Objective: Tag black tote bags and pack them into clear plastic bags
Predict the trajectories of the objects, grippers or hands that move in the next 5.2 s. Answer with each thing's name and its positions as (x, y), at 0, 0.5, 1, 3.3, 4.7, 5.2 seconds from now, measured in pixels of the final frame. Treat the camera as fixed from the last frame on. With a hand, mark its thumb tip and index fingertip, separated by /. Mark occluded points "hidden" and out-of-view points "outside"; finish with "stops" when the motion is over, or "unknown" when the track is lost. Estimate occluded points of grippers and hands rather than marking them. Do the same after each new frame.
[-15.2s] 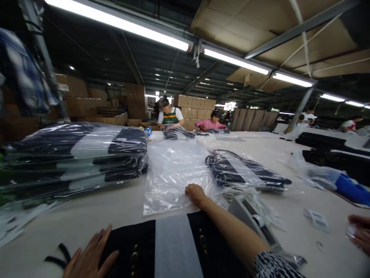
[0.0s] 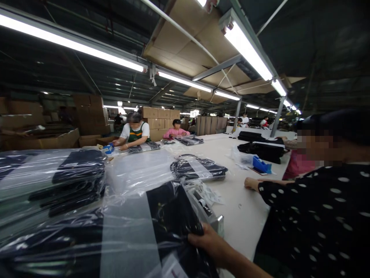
black tote bag with white paper band: (127, 236) (133, 249) (132, 246) (132, 246) (131, 238) hidden
clear plastic bag: (119, 232) (127, 265) (128, 254) hidden (142, 245) (145, 236)
right hand: (188, 237)/(186, 233) (182, 225)/(182, 215) outside (214, 269)/(208, 256) (208, 259)/(213, 267) outside

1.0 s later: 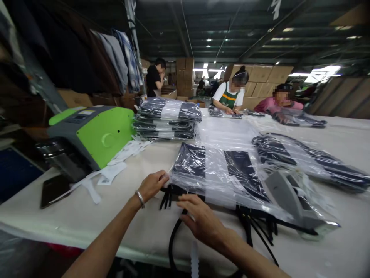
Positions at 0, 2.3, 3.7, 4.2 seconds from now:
clear plastic bag: (217, 176) hidden (227, 177) (228, 175)
right hand: (182, 218)/(175, 207) (295, 245)/(292, 232) (297, 233)/(300, 243) outside/(280, 277)

